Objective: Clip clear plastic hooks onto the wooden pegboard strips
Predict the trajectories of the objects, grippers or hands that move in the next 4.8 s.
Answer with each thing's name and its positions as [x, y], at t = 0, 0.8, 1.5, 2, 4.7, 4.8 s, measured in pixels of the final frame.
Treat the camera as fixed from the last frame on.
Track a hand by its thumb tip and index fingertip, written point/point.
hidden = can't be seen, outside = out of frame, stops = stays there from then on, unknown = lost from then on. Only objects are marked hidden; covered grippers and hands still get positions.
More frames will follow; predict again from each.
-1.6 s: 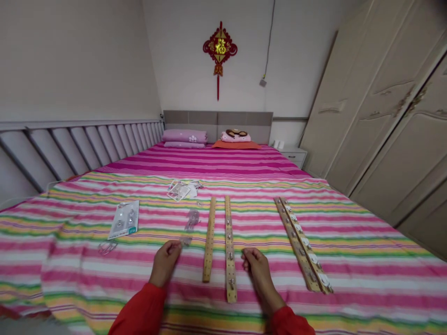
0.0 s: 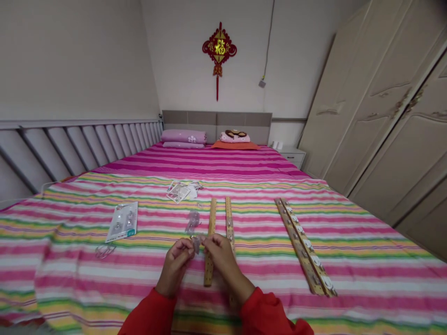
clear plastic hook: [196, 242] [210, 233] [214, 236] [221, 236] [230, 210] [230, 211]
left hand: [193, 248]/[189, 250] [191, 250]/[192, 251] [212, 238]/[212, 239] [216, 234]/[214, 235] [226, 208]/[225, 212] [226, 209]/[225, 212]
right hand: [201, 237]/[205, 248] [216, 233]/[216, 244] [223, 238]/[220, 243] [227, 237]/[223, 242] [234, 208]/[235, 213] [235, 208]/[236, 214]

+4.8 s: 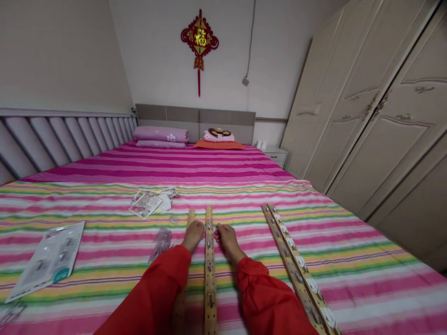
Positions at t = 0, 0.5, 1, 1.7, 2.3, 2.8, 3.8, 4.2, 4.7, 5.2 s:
wooden pegboard strip: [210, 263] [211, 275] [211, 296] [211, 302] stops
clear plastic hook: [210, 229] [210, 249] stops
clear plastic hook: hidden hidden hidden [147, 289] [149, 294] [186, 302] [207, 308] [205, 301] [209, 305] [213, 281]
left hand: [206, 224]/[204, 229] [213, 238]/[209, 246] [202, 264]/[198, 266] [148, 306]/[157, 297] [143, 292]/[140, 284] [183, 294]/[179, 289] [205, 329]/[201, 316] outside outside [210, 284]/[204, 283]
right hand: [217, 223]/[217, 230] [217, 241]/[216, 245] [223, 266]/[221, 267] [228, 273]/[227, 272] [221, 279]/[221, 280] [189, 328]/[197, 314] [214, 312]/[211, 304] [212, 309]/[214, 301] [212, 308]/[216, 309] [221, 278]/[222, 281]

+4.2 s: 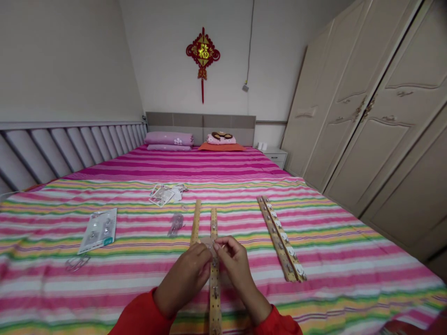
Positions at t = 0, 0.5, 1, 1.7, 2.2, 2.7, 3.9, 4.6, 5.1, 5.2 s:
wooden pegboard strip: [214, 265] [214, 265] [214, 265] [214, 265] [214, 250] [214, 251] [214, 256] hidden hidden hidden
clear plastic hook: [210, 244] [213, 246] [215, 238] [215, 213] [214, 214] [214, 215] [255, 201] stops
left hand: [205, 263]/[213, 268] [209, 268]/[219, 272] [213, 238]/[209, 240] [213, 212]/[211, 211] unknown
right hand: [215, 245]/[216, 244] [215, 244]/[217, 249] [220, 233]/[221, 238] [218, 208]/[220, 211] [218, 212]/[219, 213] [217, 212]/[219, 214] [242, 263]/[240, 270] unknown

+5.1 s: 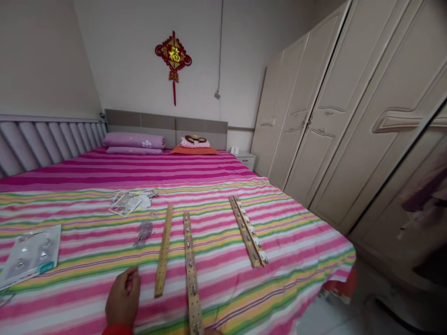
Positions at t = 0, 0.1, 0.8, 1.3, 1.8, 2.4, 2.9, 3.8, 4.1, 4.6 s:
wooden pegboard strip: [165, 247] [165, 247] [165, 247] [165, 247] [165, 247] [165, 247] [167, 246] [178, 252] stops
clear plastic hook: hidden hidden hidden hidden hidden hidden hidden [144, 237] [144, 235] [152, 244]
left hand: [137, 274]/[136, 270] [137, 274]/[136, 271] [137, 274]/[136, 271] [138, 275]/[136, 271] [138, 275]/[137, 271] [144, 272]/[144, 271] [167, 269]/[171, 264] [149, 238]/[148, 242] [148, 236]/[147, 241] unknown

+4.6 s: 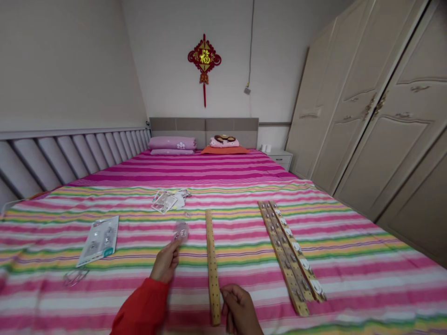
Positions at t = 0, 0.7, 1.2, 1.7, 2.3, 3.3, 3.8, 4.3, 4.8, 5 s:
clear plastic hook: [187, 246] [205, 272] [215, 284] [216, 286] [215, 293] [217, 300] [216, 301] [215, 298] stops
right hand: [224, 287]/[221, 295] [222, 289]/[219, 297] [223, 283]/[220, 293] [221, 282]/[222, 288] [218, 286]/[222, 290] [218, 287]/[222, 291] [217, 285]/[221, 290] [218, 284]/[221, 291] [215, 282]/[220, 292] [216, 278]/[222, 295]

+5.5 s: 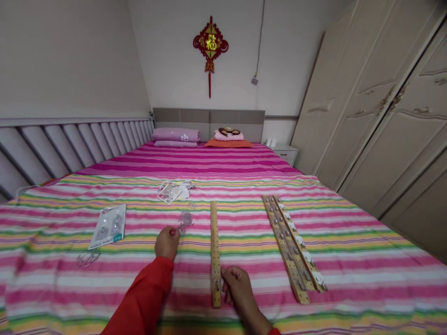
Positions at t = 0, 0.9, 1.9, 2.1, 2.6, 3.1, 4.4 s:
clear plastic hook: [180, 229] [194, 241] [221, 285] [221, 270] [216, 253] [215, 251] [216, 255]
left hand: [177, 230]/[177, 235] [189, 245]/[185, 249] [213, 271]/[212, 271] [216, 255]/[216, 255] [216, 250]/[214, 247] [215, 246]/[210, 249] [213, 248]/[209, 251]
right hand: [221, 265]/[225, 281] [225, 265]/[225, 277] [225, 276]/[225, 276] [226, 268]/[227, 270] [221, 253]/[224, 253] stops

